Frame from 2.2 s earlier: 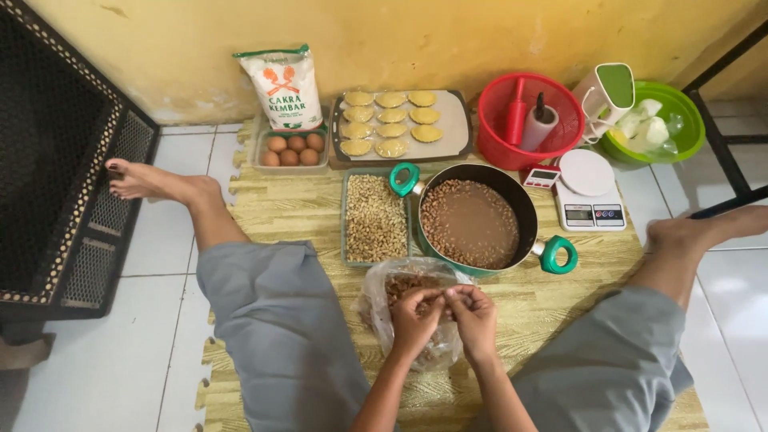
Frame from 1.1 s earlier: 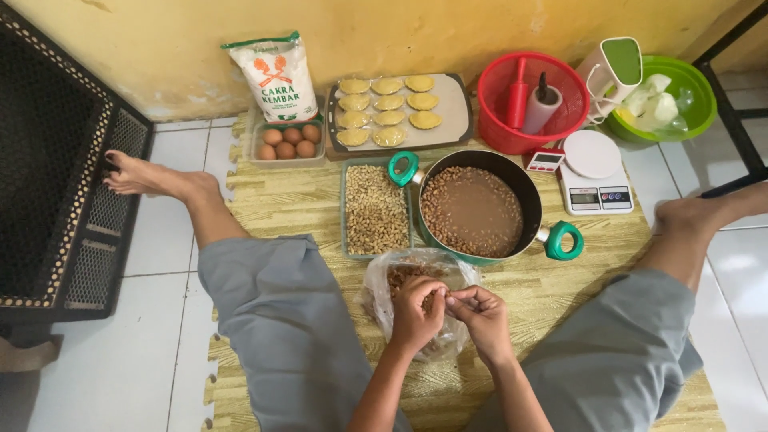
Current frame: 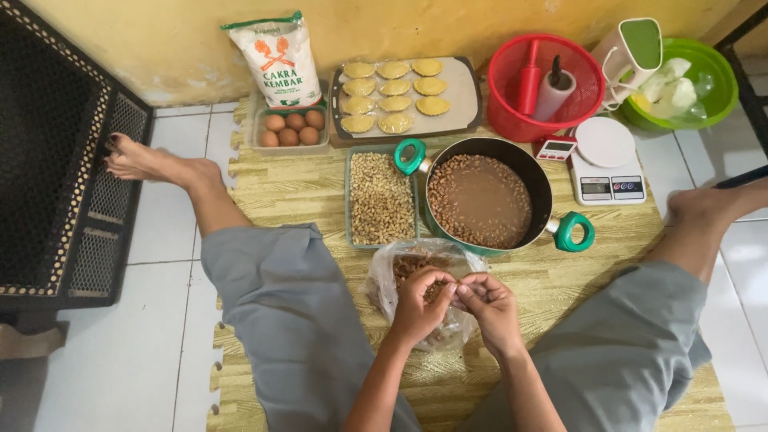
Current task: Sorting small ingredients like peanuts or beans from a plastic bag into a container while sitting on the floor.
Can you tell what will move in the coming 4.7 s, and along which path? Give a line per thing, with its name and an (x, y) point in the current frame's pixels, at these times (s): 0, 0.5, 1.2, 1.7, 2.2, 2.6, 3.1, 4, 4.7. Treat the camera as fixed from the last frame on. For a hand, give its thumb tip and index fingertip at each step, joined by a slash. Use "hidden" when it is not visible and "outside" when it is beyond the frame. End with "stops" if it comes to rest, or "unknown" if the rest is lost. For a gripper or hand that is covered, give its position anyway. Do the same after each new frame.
soaked peanut: (457, 284) (449, 277) (452, 280) (453, 278) (452, 279) (452, 280) (451, 281) (418, 224) hidden
left hand: (454, 289)/(457, 286) (449, 282)/(450, 274) (452, 282)/(452, 276) (450, 281)/(454, 276) (449, 282)/(450, 276) (449, 283)/(453, 275) (445, 280)/(450, 280) (434, 289)/(435, 282) (446, 284)/(449, 275)
right hand: (461, 290)/(460, 282) (452, 293)/(450, 277) (455, 291)/(452, 280) (459, 290)/(456, 276) (455, 289)/(455, 278) (456, 291)/(454, 282) (457, 290)/(454, 276) (422, 226)/(417, 220) (457, 281)/(447, 272)

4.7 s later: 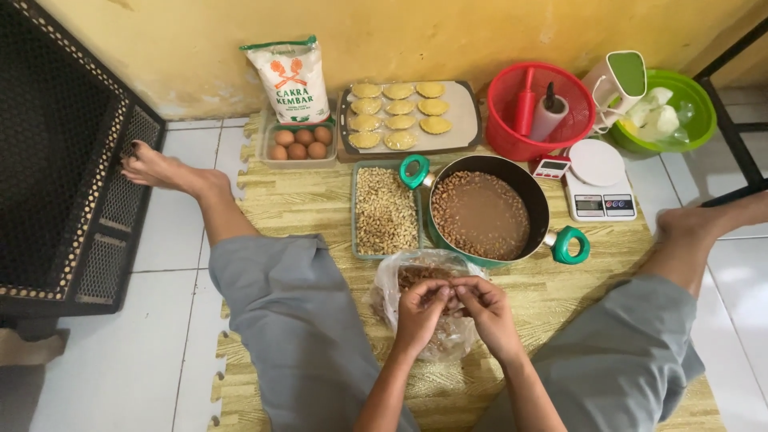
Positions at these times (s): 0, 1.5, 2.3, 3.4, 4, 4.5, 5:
left hand: (449, 294)/(451, 285) (461, 294)/(462, 291) (431, 285)/(433, 283) (447, 302)/(433, 262) (404, 276)/(415, 254) (439, 288)/(437, 274) (429, 290)/(428, 280)
right hand: (459, 292)/(449, 282) (466, 299)/(466, 292) (455, 285)/(453, 276) (450, 294)/(443, 289) (445, 288)/(441, 280) (438, 313)/(427, 299) (459, 300)/(467, 268)

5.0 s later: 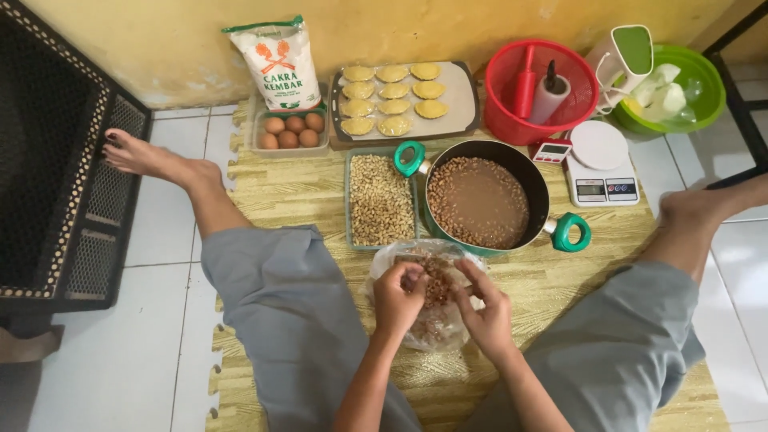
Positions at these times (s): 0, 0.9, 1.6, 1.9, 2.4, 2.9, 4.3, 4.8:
small handful of soaked peanuts: hidden hidden hidden (466, 209) (434, 270) (429, 283) (433, 286) (446, 282)
left hand: (424, 280)/(423, 271) (425, 286)/(425, 270) (423, 291)/(424, 276) (419, 293)/(424, 279) (434, 279)/(431, 266) (425, 289)/(427, 281) (429, 289)/(430, 288) (445, 288)/(445, 278)
right hand: (455, 291)/(463, 259) (448, 223)/(445, 215) (456, 218)/(450, 209) (462, 211)/(462, 204) (439, 270)/(434, 262) (432, 292)/(429, 280) (434, 294)/(434, 283) (447, 291)/(449, 279)

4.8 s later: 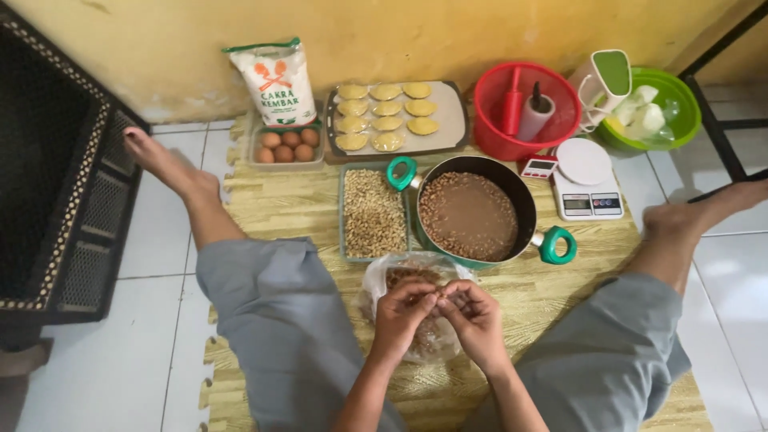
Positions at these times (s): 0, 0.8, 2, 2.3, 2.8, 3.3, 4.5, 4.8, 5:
small handful of soaked peanuts: (438, 296) (442, 292) (410, 229) (423, 261) (436, 281) (437, 289) (450, 291) (443, 290) (440, 290)
left hand: (437, 302)/(437, 292) (437, 288)/(442, 291) (416, 298)/(416, 293) (406, 287)/(411, 285) (434, 285)/(437, 271) (434, 286)/(441, 281) (448, 293)/(450, 288) (441, 289)/(445, 282) (438, 288)/(441, 283)
right hand: (439, 305)/(440, 293) (449, 300)/(443, 285) (410, 235)/(406, 222) (426, 264)/(418, 258) (439, 288)/(438, 280) (441, 297)/(441, 292) (453, 299)/(453, 293) (445, 301)/(444, 285) (443, 303)/(442, 287)

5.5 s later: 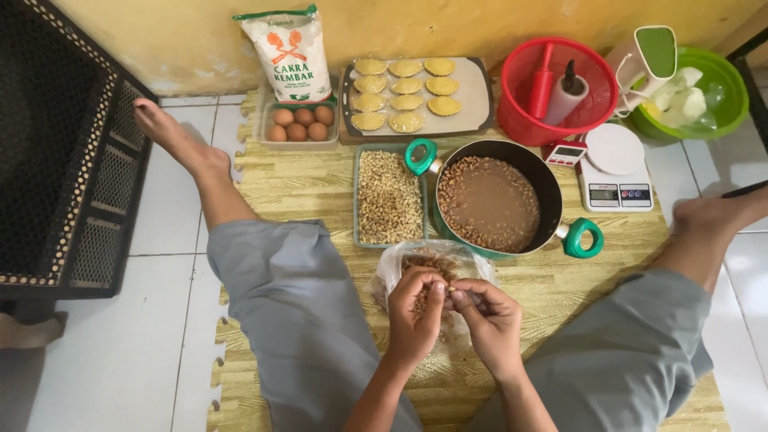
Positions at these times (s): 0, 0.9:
left hand: (444, 285)/(448, 287) (431, 282)/(432, 280)

